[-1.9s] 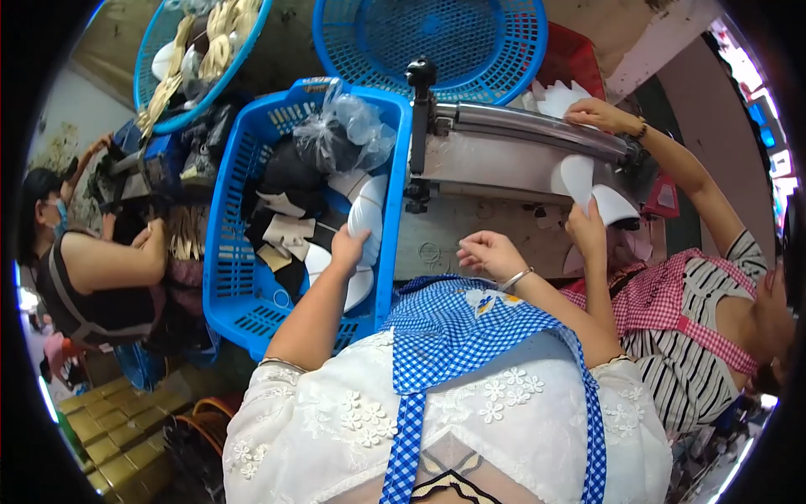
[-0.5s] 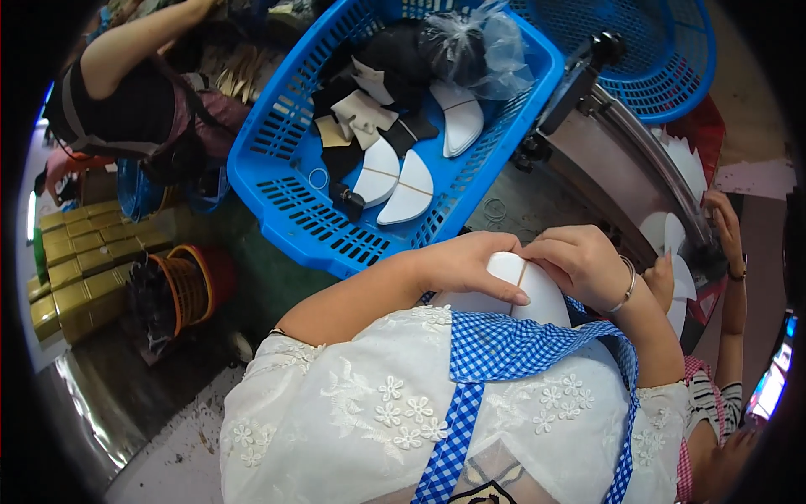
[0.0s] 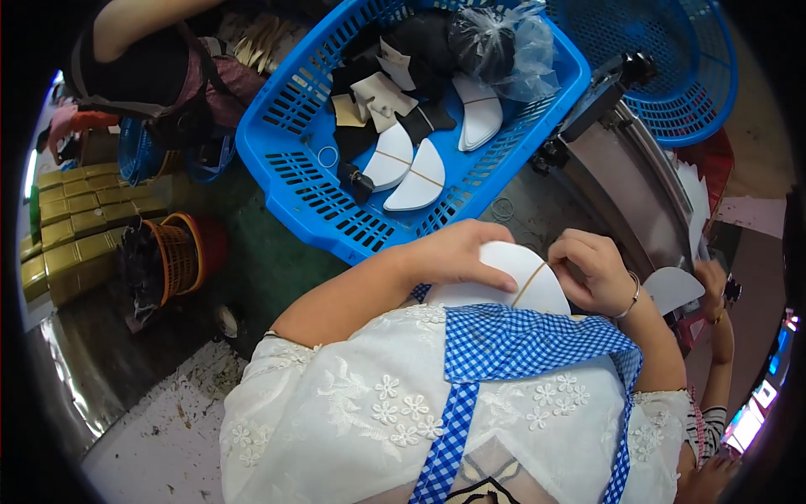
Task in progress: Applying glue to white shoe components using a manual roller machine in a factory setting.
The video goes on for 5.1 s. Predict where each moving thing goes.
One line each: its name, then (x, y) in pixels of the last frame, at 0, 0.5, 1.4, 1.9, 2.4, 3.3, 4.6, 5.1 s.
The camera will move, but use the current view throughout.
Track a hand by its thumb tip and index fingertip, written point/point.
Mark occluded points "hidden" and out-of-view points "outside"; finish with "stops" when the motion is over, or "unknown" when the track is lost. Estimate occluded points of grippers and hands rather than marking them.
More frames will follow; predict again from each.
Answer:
stack of white crescent shoe pieces: (514, 280) (542, 246) (532, 241) (553, 224) (549, 229) (544, 226) (594, 248) (595, 254)
left hand: (508, 293)/(511, 258) (549, 268)/(542, 236) (558, 223)/(539, 228) (534, 137)/(533, 151) (540, 144)/(533, 144) (545, 154)/(529, 142) (595, 213)/(587, 215) (602, 222)/(593, 227)
right hand: (558, 268)/(559, 265) (554, 245)/(551, 225) (551, 254)/(562, 249) (569, 233)/(577, 227) (563, 237)/(568, 230) (556, 232)/(562, 222) (626, 236)/(626, 235) (629, 244)/(623, 255)

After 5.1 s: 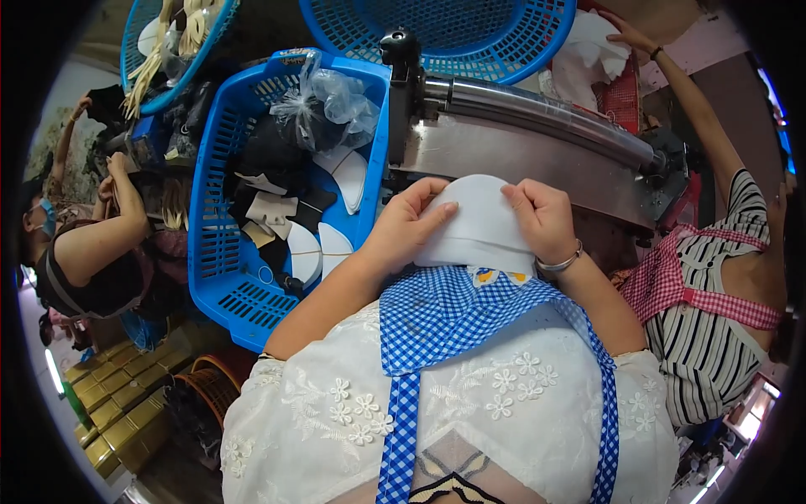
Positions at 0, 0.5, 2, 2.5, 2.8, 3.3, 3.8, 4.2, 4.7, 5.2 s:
stack of white crescent shoe pieces: (476, 223) (490, 227) (483, 231) (508, 215) (504, 190) (494, 190) (495, 180) (495, 183) (504, 178) (496, 179)
white crescent shoe piece: hidden hidden hidden (513, 157) (497, 131) (499, 84) (491, 69) (451, 47) stops
left hand: (455, 195)/(457, 203) (472, 232)/(473, 213) (458, 221)/(459, 200) (484, 167)/(475, 185) (492, 142)/(465, 154) (472, 159)/(449, 162) (475, 155)/(455, 152) (474, 144)/(449, 151) (485, 128)/(456, 132) (471, 151)/(450, 148)
right hand: (504, 189)/(512, 200) (522, 194)/(515, 206) (502, 222)/(507, 203) (553, 140)/(565, 132) (520, 96)/(525, 94) (527, 125)/(527, 118) (520, 93)/(518, 86) (509, 110)/(511, 97) (491, 83)/(499, 89) (521, 126)/(523, 120)

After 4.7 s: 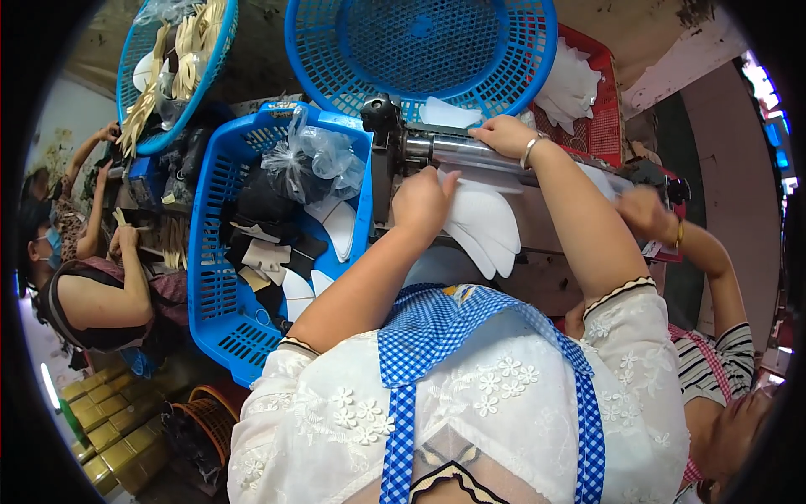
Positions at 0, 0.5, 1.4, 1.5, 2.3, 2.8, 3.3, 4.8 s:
stack of white crescent shoe pieces: (482, 231) (474, 232) (480, 228) (482, 225) (481, 221) (473, 227) (467, 232) (462, 233)
left hand: (463, 184)/(436, 187) (450, 207)/(431, 204) (452, 192)/(433, 196) (453, 186)/(433, 192) (449, 182)/(430, 193) (448, 200)/(427, 204) (444, 207)/(432, 205) (431, 207)/(433, 218)
right hand: (471, 136)/(479, 141) (497, 181)/(499, 175) (471, 142)/(477, 137) (467, 134)/(475, 134) (469, 132)/(478, 134) (481, 160)/(484, 150) (484, 185)/(485, 181) (468, 188)/(469, 196)

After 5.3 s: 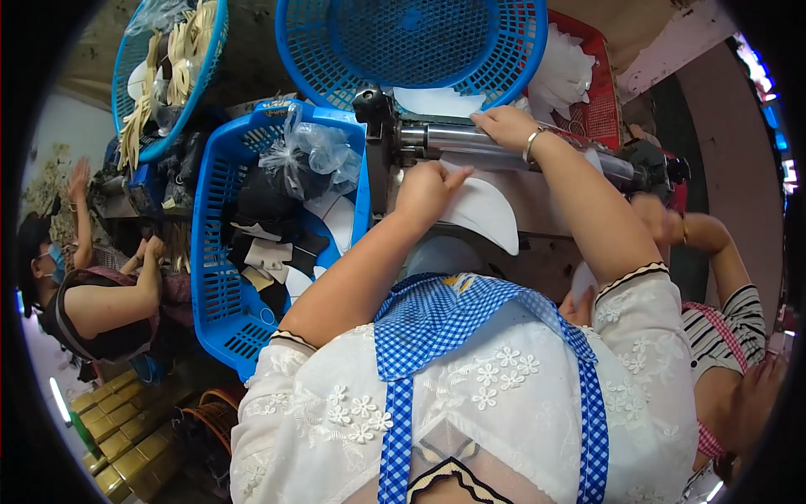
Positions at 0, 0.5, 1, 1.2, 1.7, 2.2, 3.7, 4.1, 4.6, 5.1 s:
stack of white crescent shoe pieces: (481, 214) (457, 232) (476, 216) (461, 211) (460, 224) (471, 208) (470, 206) (463, 223) (453, 227) (472, 205)
white crescent shoe piece: hidden hidden hidden hidden hidden hidden hidden hidden (444, 178) (457, 121)
left hand: (463, 177)/(442, 190) (429, 205)/(424, 214) (453, 171)/(435, 185) (438, 192)/(428, 187) (431, 190)/(425, 204) (450, 169)/(432, 183) (448, 175)/(434, 183) (440, 191)/(424, 200) (431, 210)/(423, 206) (446, 171)/(430, 183)
right hand: (476, 127)/(482, 127) (480, 170)/(482, 161) (471, 126)/(475, 123) (475, 132)/(474, 130) (472, 162)/(475, 156) (466, 122)/(472, 116) (460, 123)/(464, 123) (476, 149)/(482, 146) (474, 191)/(476, 185) (461, 126)/(467, 128)

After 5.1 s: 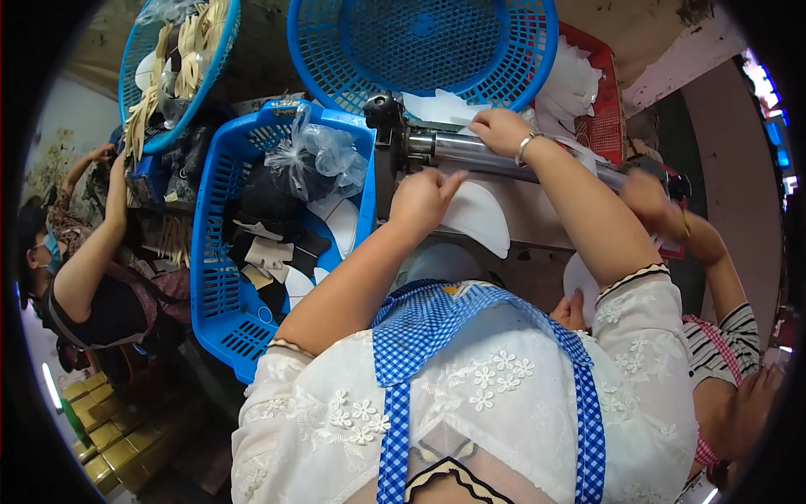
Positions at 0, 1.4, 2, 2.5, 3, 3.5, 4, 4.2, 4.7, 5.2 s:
stack of white crescent shoe pieces: (477, 217) (480, 229) (462, 248) (452, 237) (482, 211) (465, 236) hidden hidden hidden hidden
second stack of white crescent shoe pieces: (443, 263) (443, 263) (443, 263) (443, 263) (443, 263) (443, 263) (443, 263) (448, 268) (461, 286) (447, 299)
white crescent shoe piece: hidden hidden (472, 217) (447, 145) hidden hidden hidden hidden hidden hidden
white crescent shoe piece: hidden hidden hidden hidden hidden hidden (452, 146) (457, 187) hidden hidden
left hand: (454, 181)/(437, 192) (457, 179)/(440, 198) (446, 219)/(427, 233) (432, 226)/(420, 230) (462, 180)/(441, 193) (442, 234)/(432, 229) (435, 279)/(422, 276) (437, 276)/(431, 259) (437, 256)/(437, 240) (434, 266)/(430, 245)
right hand: (471, 135)/(477, 138) (461, 127)/(472, 134) (484, 180)/(486, 173) (476, 166)/(475, 160) (463, 130)/(468, 130) (482, 173)/(487, 167) (475, 169)/(476, 165) (478, 201)/(478, 195) (450, 242)/(454, 234) (457, 262)/(458, 246)

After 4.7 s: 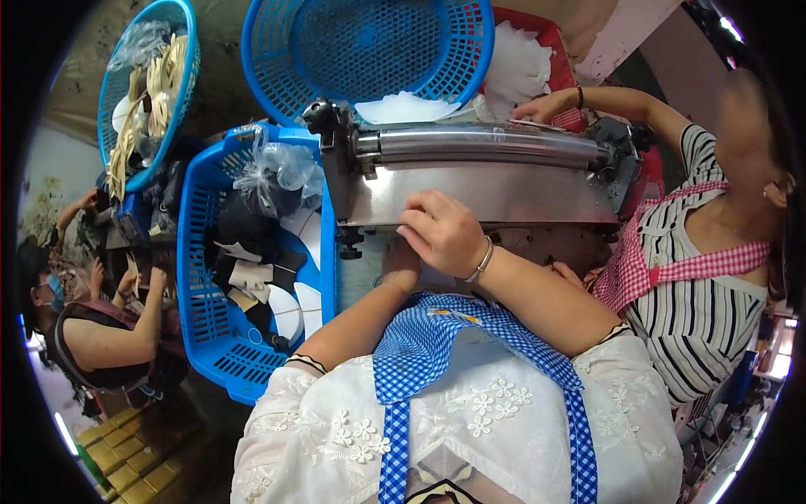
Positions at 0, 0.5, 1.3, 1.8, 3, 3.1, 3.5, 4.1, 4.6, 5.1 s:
second stack of white crescent shoe pieces: (436, 277) (398, 265) (404, 266) (421, 237) (441, 207) (421, 210) (430, 210) (422, 215) (398, 222) (426, 195)
white crescent shoe piece: hidden hidden hidden hidden hidden hidden hidden (430, 191) (407, 180) (412, 122)
left hand: (416, 255)/(414, 240) (400, 256)/(394, 236) (396, 258)/(391, 237) (399, 204)/(397, 213) (423, 174)/(402, 184) (408, 200)/(392, 199) (411, 182)/(394, 198) (400, 198)/(389, 210) (391, 214)/(379, 219) (410, 187)/(393, 186)
right hand: (410, 228)/(412, 218) (421, 248)/(422, 233) (431, 254)/(432, 230) (449, 186)/(449, 198) (434, 121)/(441, 119) (436, 148)/(436, 142) (418, 132)/(425, 127) (432, 153)/(432, 144) (439, 195)/(434, 188) (418, 125)/(427, 126)

